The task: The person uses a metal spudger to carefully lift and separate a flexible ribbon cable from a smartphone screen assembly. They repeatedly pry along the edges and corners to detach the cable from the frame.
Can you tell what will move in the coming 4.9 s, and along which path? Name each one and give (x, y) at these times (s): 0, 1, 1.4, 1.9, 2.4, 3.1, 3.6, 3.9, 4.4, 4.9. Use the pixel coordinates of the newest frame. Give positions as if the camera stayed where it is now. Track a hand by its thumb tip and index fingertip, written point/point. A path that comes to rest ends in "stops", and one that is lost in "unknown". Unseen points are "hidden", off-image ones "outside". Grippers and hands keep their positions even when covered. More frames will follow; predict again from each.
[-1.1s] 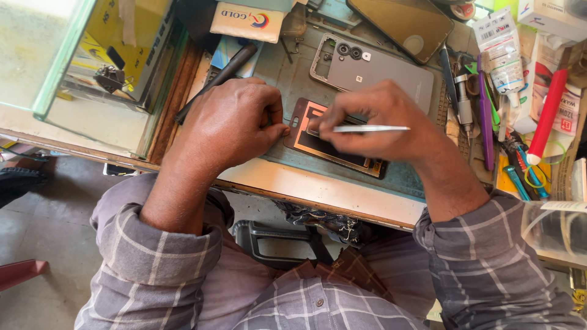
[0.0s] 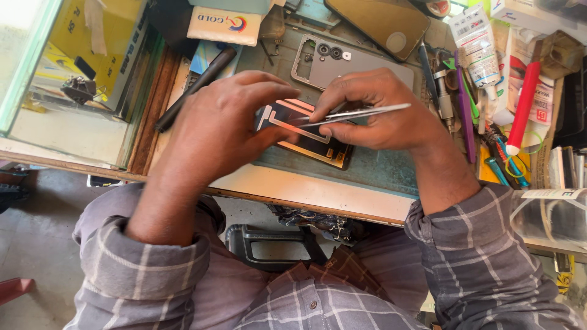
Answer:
metal tweezers: (356, 114) (383, 80) (371, 93) (374, 90) (389, 77) (373, 105) (368, 109) (369, 109) (373, 102) (369, 102)
phone screen assembly with copper strips: (305, 133) (292, 125) (291, 117) (300, 126) (305, 124) (300, 121) (301, 119) (301, 120) (300, 119) (290, 123)
left hand: (293, 132)/(294, 93) (293, 147)/(299, 103) (290, 146)/(290, 102) (303, 145)/(311, 111) (303, 147)/(307, 106) (304, 137)/(302, 102) (309, 140)/(302, 100) (310, 141)/(303, 103) (315, 141)/(303, 96) outside
right hand: (327, 132)/(318, 118) (343, 106)/(345, 91) (337, 116)/(330, 106) (332, 110)/(331, 103) (339, 100)/(341, 102) (339, 128)/(333, 121) (336, 133)/(332, 127) (336, 131)/(331, 123) (335, 120)/(331, 112) (329, 108)/(329, 99)

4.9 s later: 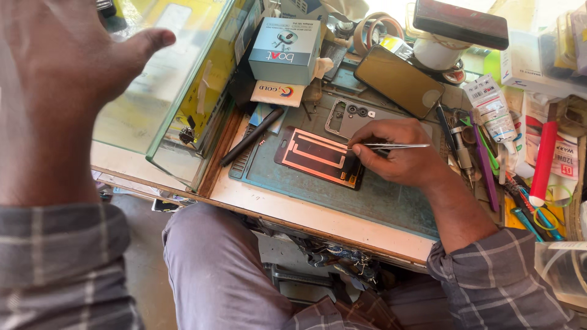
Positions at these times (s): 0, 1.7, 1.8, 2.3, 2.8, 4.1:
metal tweezers: (391, 147) (385, 152) (385, 152) (475, 124) (465, 114) (443, 108)
black keypad mobile phone: hidden hidden hidden (440, 69) (430, 74) outside
right hand: (357, 150)/(357, 143) (358, 153)/(359, 147) (357, 153)/(359, 147) (460, 89)/(437, 90) (450, 87)/(431, 89) (428, 92)/(417, 85)

